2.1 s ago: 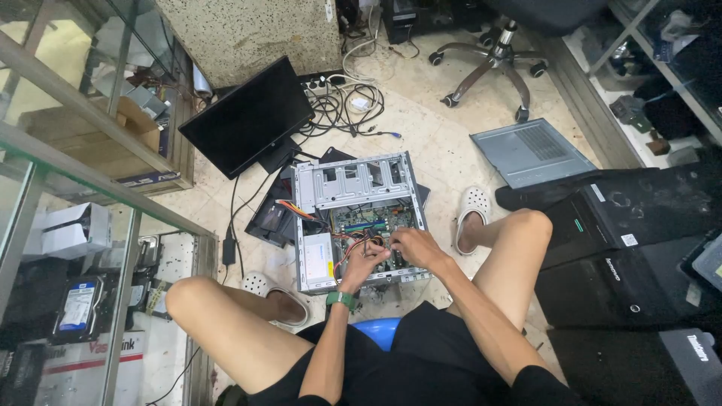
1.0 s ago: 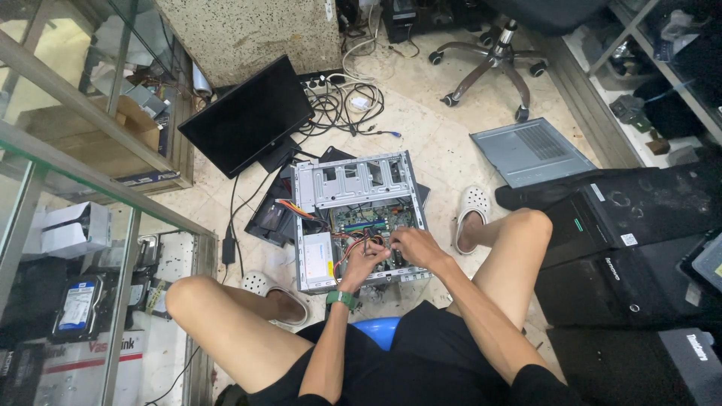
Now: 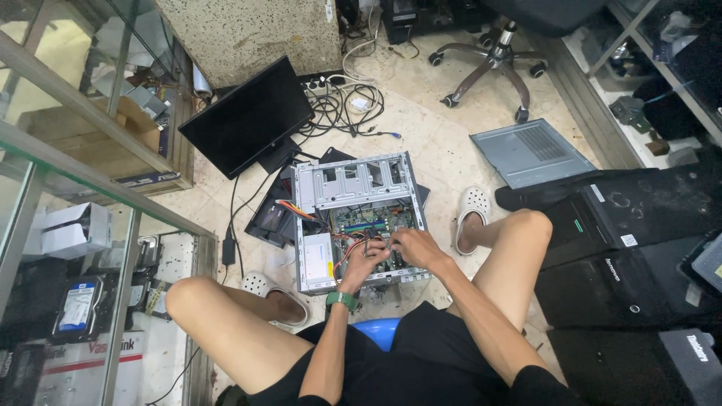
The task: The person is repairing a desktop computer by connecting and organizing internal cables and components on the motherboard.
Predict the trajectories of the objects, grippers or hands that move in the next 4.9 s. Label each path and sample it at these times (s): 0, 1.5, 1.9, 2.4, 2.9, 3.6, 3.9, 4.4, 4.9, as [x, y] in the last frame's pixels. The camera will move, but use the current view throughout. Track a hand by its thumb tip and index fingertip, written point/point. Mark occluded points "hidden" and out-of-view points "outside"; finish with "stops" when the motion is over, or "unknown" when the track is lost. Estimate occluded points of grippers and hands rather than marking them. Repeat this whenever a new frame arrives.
black cable bundle with orange connector: [384, 246] [382, 243] [382, 243] [381, 241] [381, 243] [372, 244] [367, 245] stops
left hand: [392, 252]/[386, 244] [384, 245]/[386, 251] [383, 242]/[386, 250] [382, 241]/[384, 251] [382, 239]/[384, 249] [370, 239]/[375, 244] [365, 238]/[377, 256] [361, 249]/[368, 261] [361, 246]/[368, 261]
right hand: [392, 246]/[393, 247] [389, 250]/[387, 246] [385, 252]/[387, 246] [383, 254]/[391, 245] [383, 253]/[390, 249] [371, 253]/[378, 247] [368, 249]/[377, 247] [372, 254]/[375, 247] [371, 255]/[374, 247]

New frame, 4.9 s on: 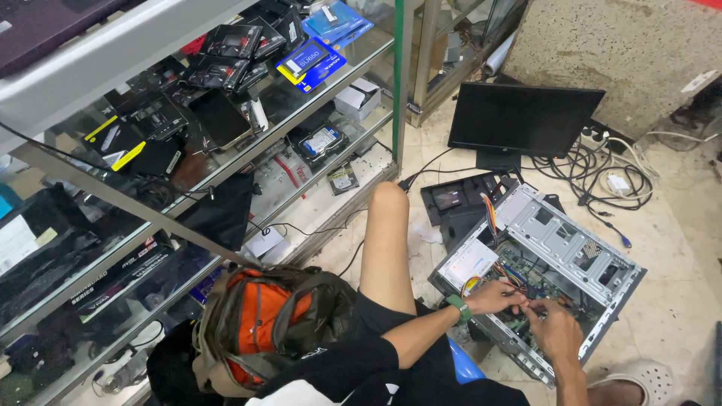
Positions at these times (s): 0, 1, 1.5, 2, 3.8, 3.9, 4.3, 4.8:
left hand: [527, 296]/[518, 311] [531, 298]/[516, 315] [532, 298]/[518, 315] [528, 299]/[524, 312] [530, 298]/[528, 311] [529, 299]/[526, 310] [518, 306]/[526, 301] [520, 302]/[531, 294]
right hand: [525, 310]/[532, 307] [524, 310]/[528, 309] [523, 310]/[529, 309] [525, 313]/[530, 311] [506, 371]/[543, 372] unknown

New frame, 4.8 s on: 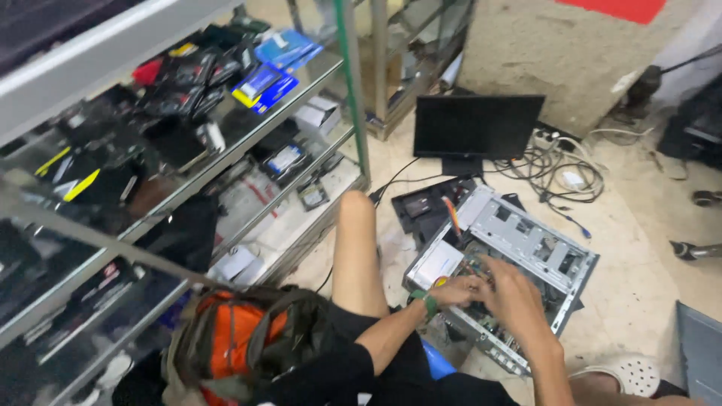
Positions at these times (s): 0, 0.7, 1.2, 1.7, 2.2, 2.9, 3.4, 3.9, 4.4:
black cable bundle with orange connector: [475, 286] [490, 297] [494, 299] [493, 297] [496, 297] [503, 293] [498, 285] [495, 285] [497, 272]
left hand: [482, 296]/[492, 287] [490, 300]/[492, 306] [496, 305]/[497, 306] [494, 294]/[487, 309] [498, 300]/[490, 308] [504, 292]/[506, 302] [514, 300]/[511, 296] [506, 282]/[507, 292] [509, 272]/[517, 284]
right hand: [475, 284]/[474, 257] [502, 306]/[503, 308] [498, 311]/[504, 309] [493, 305]/[496, 301] [500, 308]/[497, 305] [507, 310]/[508, 308] [515, 304]/[515, 299] [511, 310]/[507, 307] [517, 296]/[516, 288]

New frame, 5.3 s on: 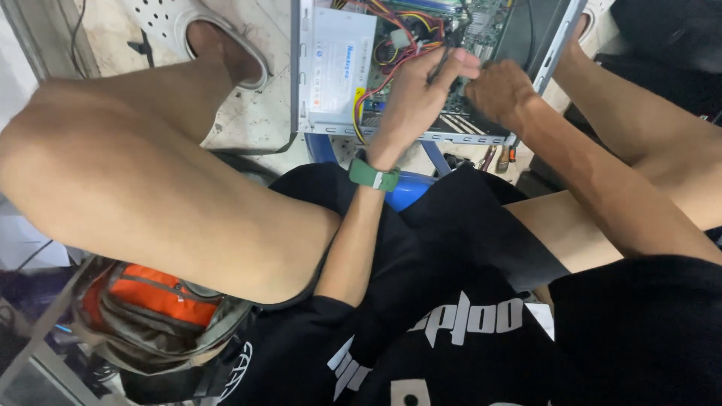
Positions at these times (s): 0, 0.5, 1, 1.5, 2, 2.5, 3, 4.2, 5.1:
left hand: [462, 53]/[477, 67] [452, 53]/[473, 68] [457, 55]/[475, 71] [459, 58]/[476, 65] [458, 55]/[474, 67] [459, 58]/[476, 67] [450, 56]/[470, 72] stops
right hand: [488, 102]/[493, 107] [490, 98]/[488, 99] [489, 107]/[488, 109] [490, 102]/[493, 108] [491, 101]/[488, 106] [482, 103]/[488, 106] [484, 102]/[481, 105] [493, 96]/[486, 97] [489, 97]/[476, 92]

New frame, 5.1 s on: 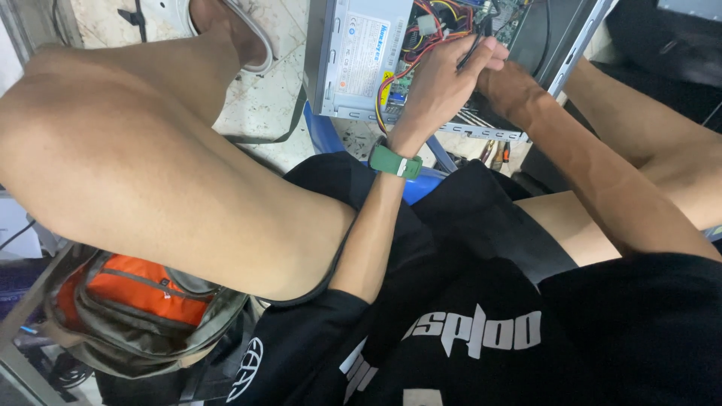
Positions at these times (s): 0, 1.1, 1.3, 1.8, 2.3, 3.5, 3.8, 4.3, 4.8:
black cable bundle with orange connector: [476, 43] [478, 47] [478, 49] [480, 47] [481, 45] [474, 55] [477, 57] [484, 60] [445, 50]
left hand: [491, 43]/[505, 60] [492, 40]/[505, 61] [494, 42]/[508, 61] [490, 39]/[507, 59] [486, 45]/[498, 62] [474, 48]/[488, 59] [471, 50]/[482, 68] [478, 49]/[474, 76] [480, 61]/[487, 79]
right hand: [499, 95]/[486, 90] [509, 104]/[505, 112] [509, 102]/[506, 108] [506, 99]/[494, 96] [501, 99]/[495, 97] [499, 96]/[502, 99] [499, 94]/[506, 99] [483, 83]/[490, 89] [475, 102]/[469, 94]

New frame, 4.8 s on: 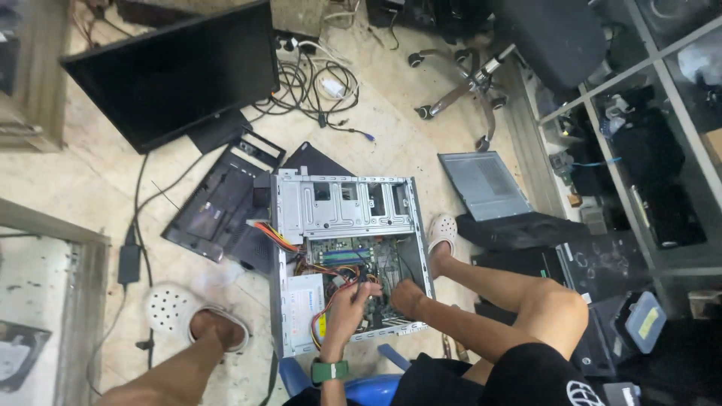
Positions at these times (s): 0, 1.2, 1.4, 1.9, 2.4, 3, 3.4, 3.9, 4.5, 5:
right hand: [404, 308]/[399, 304] [400, 305]/[403, 303] [400, 305]/[402, 303] [397, 306]/[397, 301] [392, 299]/[391, 298] [394, 305]/[393, 302] [394, 305]/[391, 304] [394, 305]/[394, 304] [395, 304]/[393, 300] [400, 300]/[392, 298]

